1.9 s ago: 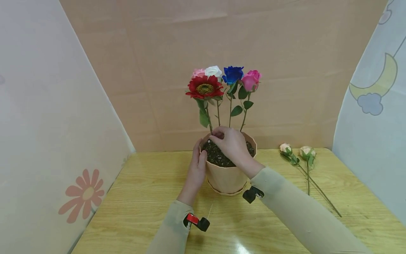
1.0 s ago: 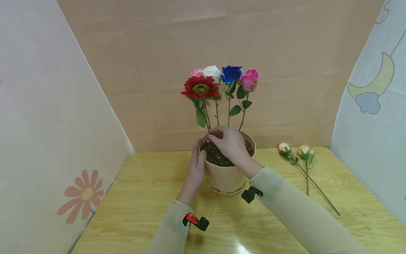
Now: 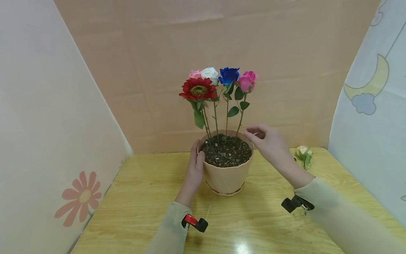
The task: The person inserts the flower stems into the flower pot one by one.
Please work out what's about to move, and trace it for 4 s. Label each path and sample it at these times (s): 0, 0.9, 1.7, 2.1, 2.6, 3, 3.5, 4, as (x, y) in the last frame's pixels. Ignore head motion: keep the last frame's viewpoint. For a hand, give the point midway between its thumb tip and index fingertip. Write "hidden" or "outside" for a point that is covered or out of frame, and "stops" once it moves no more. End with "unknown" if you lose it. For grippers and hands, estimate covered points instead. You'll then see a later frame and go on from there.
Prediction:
right hand: (249, 132) (300, 152) (311, 171) (309, 176) (309, 179) (311, 180) (311, 178) (309, 172)

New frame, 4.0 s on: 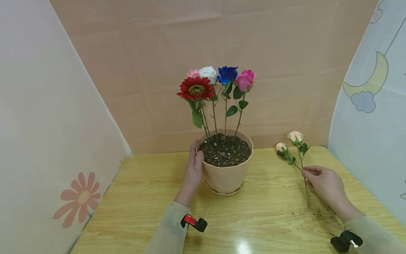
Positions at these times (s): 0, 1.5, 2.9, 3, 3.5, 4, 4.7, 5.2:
peach rose with small leaves: (302, 162) (289, 121) (240, 99) (237, 103) (227, 107) (226, 110) (222, 113) (222, 113)
right hand: (309, 172) (290, 144) (240, 119) (236, 119) (228, 123) (226, 128) (224, 131) (224, 132)

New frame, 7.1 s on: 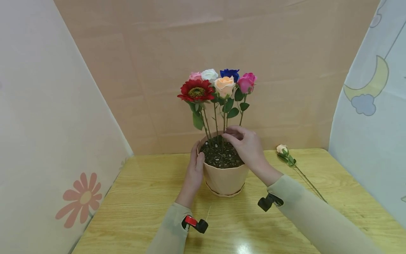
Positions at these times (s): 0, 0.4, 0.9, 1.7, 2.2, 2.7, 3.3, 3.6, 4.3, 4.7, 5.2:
peach rose with broad leaf: (299, 170) (299, 170) (299, 170) (299, 170) (299, 170) (299, 170) (299, 170) (299, 170) (299, 169) (299, 166) (296, 151)
right hand: (227, 132) (240, 132) (267, 139) (300, 151) (308, 163) (309, 170) (306, 173) (305, 173) (310, 176) (310, 174) (305, 160)

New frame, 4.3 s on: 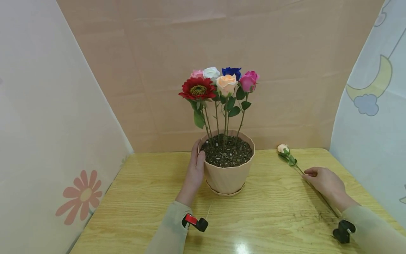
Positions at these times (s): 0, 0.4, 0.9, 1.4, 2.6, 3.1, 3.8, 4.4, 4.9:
peach rose with broad leaf: (301, 169) (300, 166) (298, 151) (298, 129) (288, 84) (262, 91) (246, 102) (243, 108) (242, 111)
right hand: (311, 176) (311, 174) (306, 160) (304, 144) (281, 110) (258, 111) (246, 118) (242, 125) (241, 128)

